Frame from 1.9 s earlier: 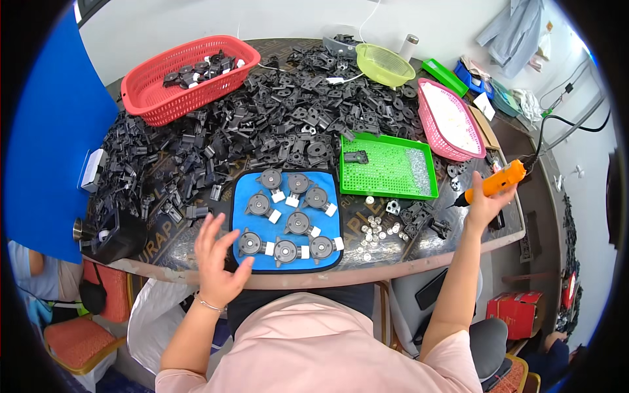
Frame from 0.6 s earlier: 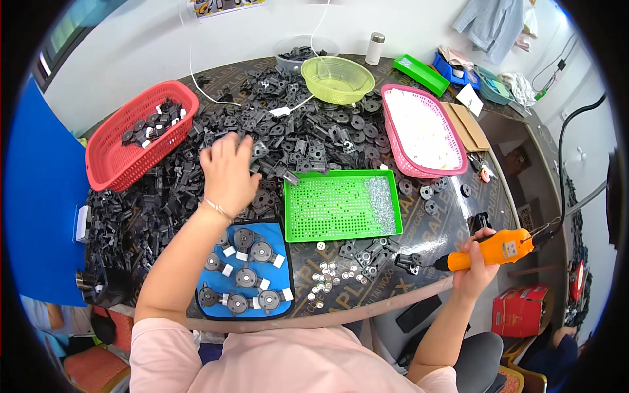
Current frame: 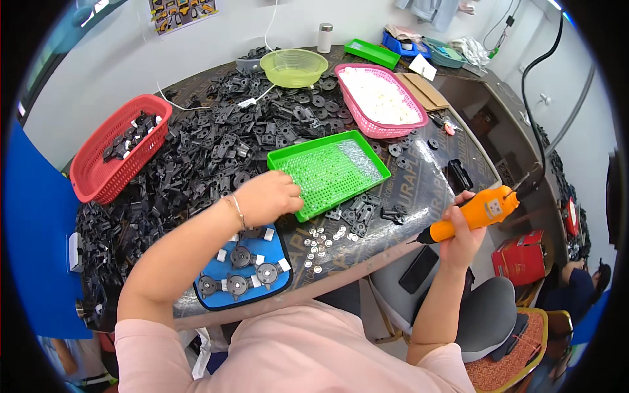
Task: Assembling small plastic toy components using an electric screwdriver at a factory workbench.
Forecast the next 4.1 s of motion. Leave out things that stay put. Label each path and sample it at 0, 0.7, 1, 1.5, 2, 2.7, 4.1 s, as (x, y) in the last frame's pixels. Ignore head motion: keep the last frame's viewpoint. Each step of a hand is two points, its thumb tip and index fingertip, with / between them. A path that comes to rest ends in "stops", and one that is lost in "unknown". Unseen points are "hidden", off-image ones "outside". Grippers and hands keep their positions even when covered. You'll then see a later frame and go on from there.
orange electric screwdriver: (474, 215) (455, 198) (455, 199) (349, 214) (341, 211) (324, 237) (339, 222)
green perforated screw tray: (329, 173) (306, 212) (286, 214) stops
left hand: (287, 210)/(290, 209) (359, 258)/(357, 256) (338, 271)/(334, 259) (276, 288)/(264, 262) (282, 285)/(271, 266) stops
right hand: (452, 210)/(468, 193) (436, 195)/(448, 178) (445, 194)/(451, 174) (317, 222)/(326, 200) (309, 214)/(316, 197) (302, 246)/(306, 220) (314, 233)/(318, 212)

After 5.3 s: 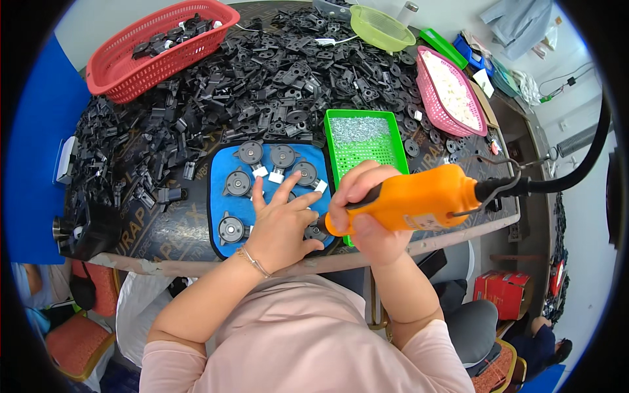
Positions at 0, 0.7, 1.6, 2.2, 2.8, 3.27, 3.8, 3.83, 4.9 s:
orange electric screwdriver: (405, 201) (395, 198) (432, 191) (389, 220) (453, 179) (436, 164) (431, 163) (430, 163) (388, 147)
round black component with white tab: (305, 174) (305, 174) (305, 174) (305, 174) (305, 174) (305, 175) (313, 185) stops
left hand: (317, 246)/(314, 226) (317, 244)/(317, 225) (316, 247)/(313, 224) (319, 239)/(319, 221) (317, 247)/(315, 216) (296, 189)/(303, 162) (304, 202)/(310, 177) (304, 202)/(310, 178) (310, 201)/(312, 181)
right hand: (348, 219)/(352, 190) (343, 227)/(345, 197) (402, 199)/(403, 181) (328, 245)/(330, 220) (436, 193)/(429, 162) (405, 165)/(410, 147) (398, 165)/(403, 148) (399, 165)/(403, 148) (344, 161)/(349, 143)

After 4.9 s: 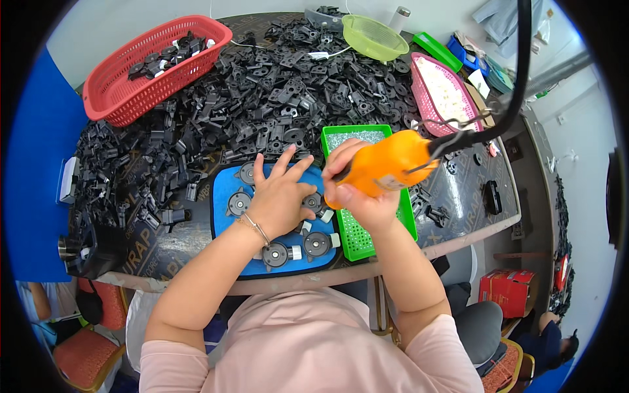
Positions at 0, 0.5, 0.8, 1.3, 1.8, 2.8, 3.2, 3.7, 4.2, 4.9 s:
orange electric screwdriver: (382, 169) (413, 174) (411, 175) (414, 163) (366, 157) (410, 161) (409, 161) (387, 168) (355, 169) (414, 166)
right hand: (339, 185)/(344, 165) (378, 183)/(382, 163) (372, 182)/(377, 163) (371, 174)/(373, 150) (318, 171)/(325, 155) (375, 164)/(379, 146) (374, 164)/(379, 149) (339, 183)/(343, 161) (308, 191)/(312, 173) (382, 172)/(386, 154)

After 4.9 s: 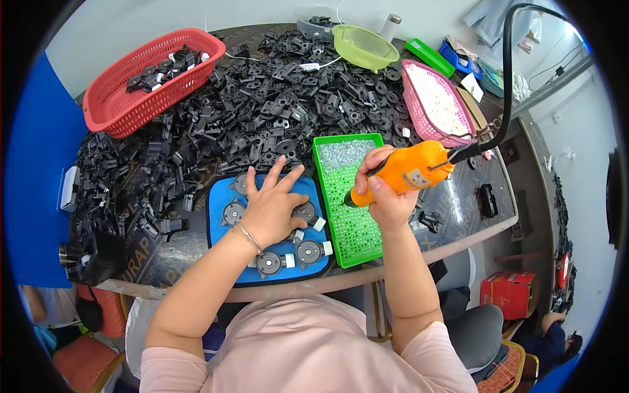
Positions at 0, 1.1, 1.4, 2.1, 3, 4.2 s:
orange electric screwdriver: (401, 173) (333, 133) (319, 131) (404, 154) (398, 157) (329, 153)
round black component with white tab: hidden (278, 188) (279, 188) (284, 193) (290, 199) (291, 201)
left hand: (299, 229)/(304, 205) (282, 202)/(277, 179) (282, 204)/(278, 180) (285, 208)/(282, 185) (287, 216)/(292, 189) (288, 213)/(292, 190)
right hand: (369, 180)/(373, 162) (291, 145)/(297, 126) (282, 145)/(289, 130) (375, 158)/(378, 141) (368, 160)/(373, 144) (289, 169)/(294, 153)

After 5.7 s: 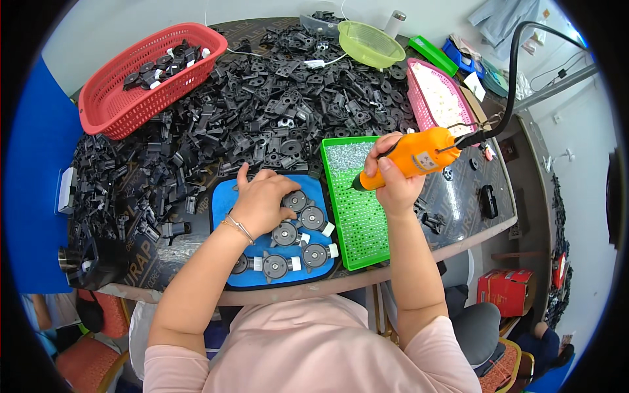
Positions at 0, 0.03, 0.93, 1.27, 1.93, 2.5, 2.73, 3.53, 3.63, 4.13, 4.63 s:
orange electric screwdriver: (409, 159) (409, 159) (336, 147) (345, 147) (405, 158) (413, 153) (379, 140) (269, 125) (268, 126) (351, 136) (405, 140)
round black component with white tab: hidden hidden hidden hidden hidden hidden (250, 187) (254, 187) (254, 188) (278, 191) (270, 198)
right hand: (380, 161)/(383, 147) (379, 161)/(382, 148) (293, 164)/(299, 146) (308, 163)/(311, 143) (375, 161)/(380, 145) (384, 155)/(391, 135) (343, 151)/(344, 126) (235, 149)/(240, 131) (235, 149)/(240, 132) (314, 152)/(312, 125) (361, 147)/(370, 116)

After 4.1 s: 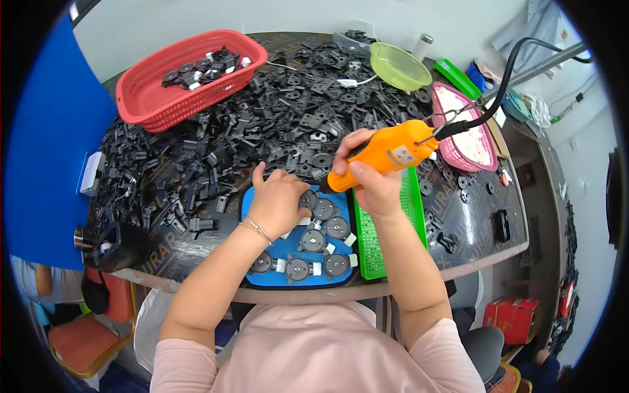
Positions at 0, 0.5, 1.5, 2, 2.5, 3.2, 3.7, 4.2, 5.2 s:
orange electric screwdriver: (382, 155) (429, 162) (427, 176) (411, 169) (329, 161) (427, 164) (438, 169) (433, 170) (359, 185)
round black component with white tab: (307, 200) (299, 206) stops
left hand: (304, 216)/(305, 190) (297, 220)/(298, 196) (297, 223)/(292, 199) (299, 225)/(295, 199) (301, 225)/(298, 200) (298, 225)/(295, 199) (296, 225)/(292, 199) (296, 224)/(292, 198) (301, 225)/(298, 197)
right hand: (349, 167)/(348, 143) (391, 166)/(400, 139) (399, 172)/(411, 159) (371, 171)/(383, 151) (291, 173)/(300, 157) (395, 163)/(404, 148) (412, 164)/(423, 154) (406, 165)/(420, 154) (316, 193)/(323, 174)

